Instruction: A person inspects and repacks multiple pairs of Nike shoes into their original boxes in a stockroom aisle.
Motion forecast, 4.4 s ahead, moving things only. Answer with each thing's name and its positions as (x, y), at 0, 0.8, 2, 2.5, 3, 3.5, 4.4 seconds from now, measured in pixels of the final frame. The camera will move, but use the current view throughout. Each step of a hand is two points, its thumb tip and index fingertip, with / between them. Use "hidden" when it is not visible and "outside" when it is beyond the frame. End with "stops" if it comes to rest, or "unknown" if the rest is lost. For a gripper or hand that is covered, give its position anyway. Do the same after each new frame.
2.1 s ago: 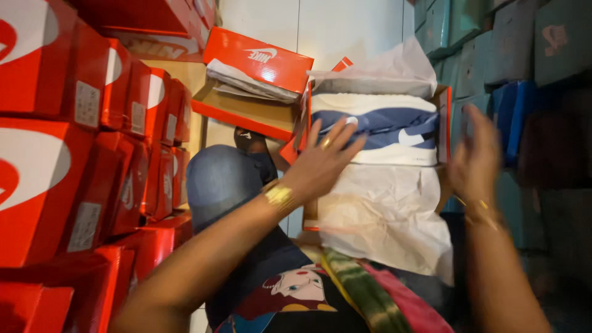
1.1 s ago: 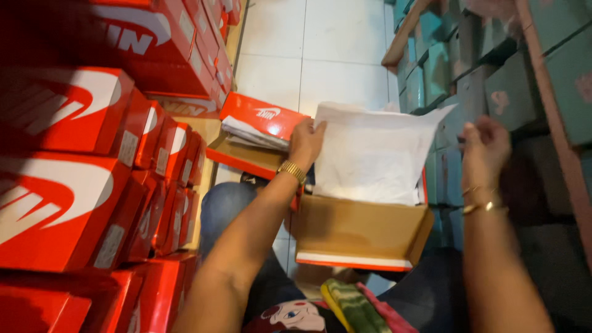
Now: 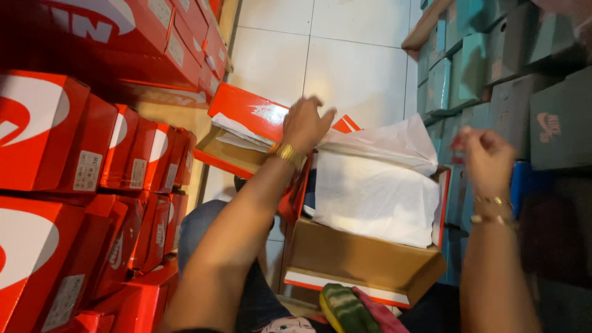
red Nike shoebox with navy sneakers: (368, 220) (368, 220) (389, 204) (371, 221) (366, 224) (372, 227) (392, 225)
left hand: (337, 118)/(322, 116) (317, 226)/(315, 223) (332, 156)/(312, 133) (342, 179)/(326, 169) (337, 192)/(329, 172) (338, 195)/(328, 179) (326, 183)/(342, 174)
right hand: (454, 139)/(449, 149) (455, 251)/(441, 244) (480, 200)/(466, 191) (444, 206)/(446, 210) (439, 200)/(445, 199) (444, 207)/(450, 201) (477, 216)/(470, 210)

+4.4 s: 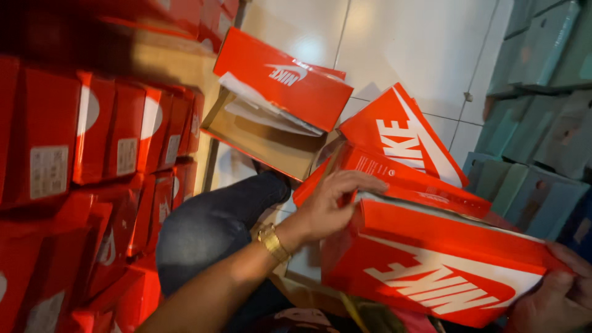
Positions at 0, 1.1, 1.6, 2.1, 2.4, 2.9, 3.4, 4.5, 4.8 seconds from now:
red Nike shoebox with navy sneakers: (439, 264) (415, 246) (400, 252) (336, 306) (157, 154) (168, 94) (81, 49) (92, 37) (86, 36)
left hand: (361, 203)/(386, 197) (369, 197)/(363, 175) (370, 186)/(355, 166) (192, 195)/(210, 88) outside outside (5, 74)/(8, 72) (88, 21)/(77, 31) (93, 26)/(90, 33)
right hand: (566, 273)/(552, 253) (524, 225)/(498, 221) unknown

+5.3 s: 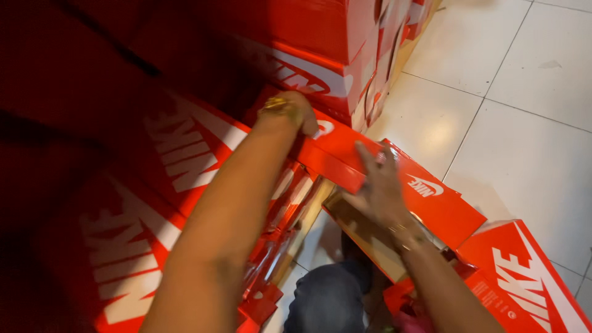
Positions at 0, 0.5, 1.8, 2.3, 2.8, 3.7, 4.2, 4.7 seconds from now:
red Nike shoebox with navy sneakers: (319, 141) (320, 126) (334, 144) (336, 144) (323, 130) (439, 188) (450, 173) (385, 164)
left hand: (311, 134)/(302, 124) (305, 96)/(302, 93) (333, 185)/(340, 173) (336, 205)/(334, 182) (334, 202)/(331, 188) (327, 209)/(329, 189) (327, 204)/(331, 199) (338, 196)/(347, 179)
right hand: (342, 198)/(360, 147) (314, 168)/(331, 125) (350, 189)/(369, 149) (355, 198)/(379, 160) (343, 186)/(367, 140) (480, 258)/(494, 203) (509, 225)/(519, 163) (414, 215)/(428, 171)

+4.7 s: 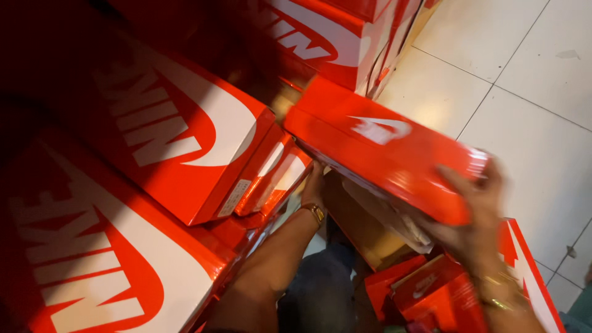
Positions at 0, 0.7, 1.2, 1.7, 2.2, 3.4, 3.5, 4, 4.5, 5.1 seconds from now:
red Nike shoebox with navy sneakers: (384, 153) (304, 111) (312, 114) stops
red Nike shoebox with black sneakers: (384, 222) (384, 222) (384, 222) (404, 203) (405, 216) outside outside outside outside outside
crumpled white tissue paper: (398, 220) (398, 220) (398, 220) (398, 220) (398, 220) (398, 220) (398, 220) outside outside hidden
left hand: (328, 182)/(339, 163) (328, 181)/(334, 172) (329, 182)/(332, 174) (333, 191)/(331, 186) (357, 222)/(337, 199) outside outside outside outside outside
right hand: (413, 218)/(439, 171) (330, 162)/(339, 141) (316, 170)/(330, 146) (408, 228)/(447, 176) (437, 221)/(463, 180) outside outside outside outside outside

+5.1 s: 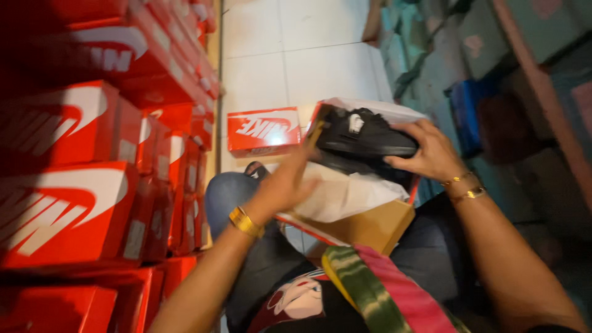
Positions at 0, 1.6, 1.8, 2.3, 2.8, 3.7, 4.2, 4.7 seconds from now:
black Nike sneaker: (365, 136) (350, 137) (353, 114) (356, 108) (376, 128) (362, 113) (353, 107) (332, 133)
gray cleaning cloth: hidden (477, 113) (460, 88) (369, 81) (401, 65) (407, 107) (420, 131) (369, 105)
left hand: (324, 187)/(317, 159) (343, 164)/(343, 160) (350, 142)/(338, 150) (364, 124)/(357, 129) (378, 135)/(369, 141) (381, 122)/(369, 130) (314, 90)/(328, 107) (305, 112)/(325, 122)
right hand: (388, 167)/(394, 134) (497, 109)/(485, 98) (471, 99)/(467, 90) (377, 104)/(374, 69) (395, 97)/(414, 62) (402, 130)/(409, 99) (419, 154)/(427, 125) (399, 126)/(395, 116)

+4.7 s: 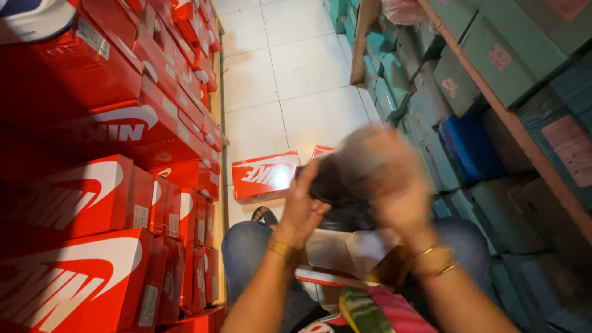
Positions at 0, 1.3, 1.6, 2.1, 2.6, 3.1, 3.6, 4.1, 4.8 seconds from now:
black Nike sneaker: (333, 178) (268, 143) (230, 152) (247, 160) (284, 138) (284, 138) (284, 138) (287, 124) (292, 128)
gray cleaning cloth: (363, 155) (398, 210) (413, 204) (378, 198) (371, 208) (376, 191) (420, 157) (431, 216) (488, 227)
crumpled white tissue paper: (366, 170) (366, 170) (366, 170) (366, 170) (366, 170) (366, 170) (373, 143) (366, 134) (366, 134)
left hand: (306, 165)/(325, 171) (277, 197)/(264, 190) (257, 174)/(245, 165) (268, 189)/(257, 179) (350, 188)/(356, 174) (361, 209)/(368, 180) (339, 151)/(333, 151) (312, 124)/(309, 120) (307, 136)/(306, 131)
right hand: (393, 173)/(388, 164) (400, 194)/(380, 203) (427, 205)/(399, 193) (394, 197)/(365, 190) (391, 193)/(379, 187) (360, 216)/(362, 193) (429, 155)/(420, 139) (424, 220)/(442, 213) (492, 230)/(471, 229)

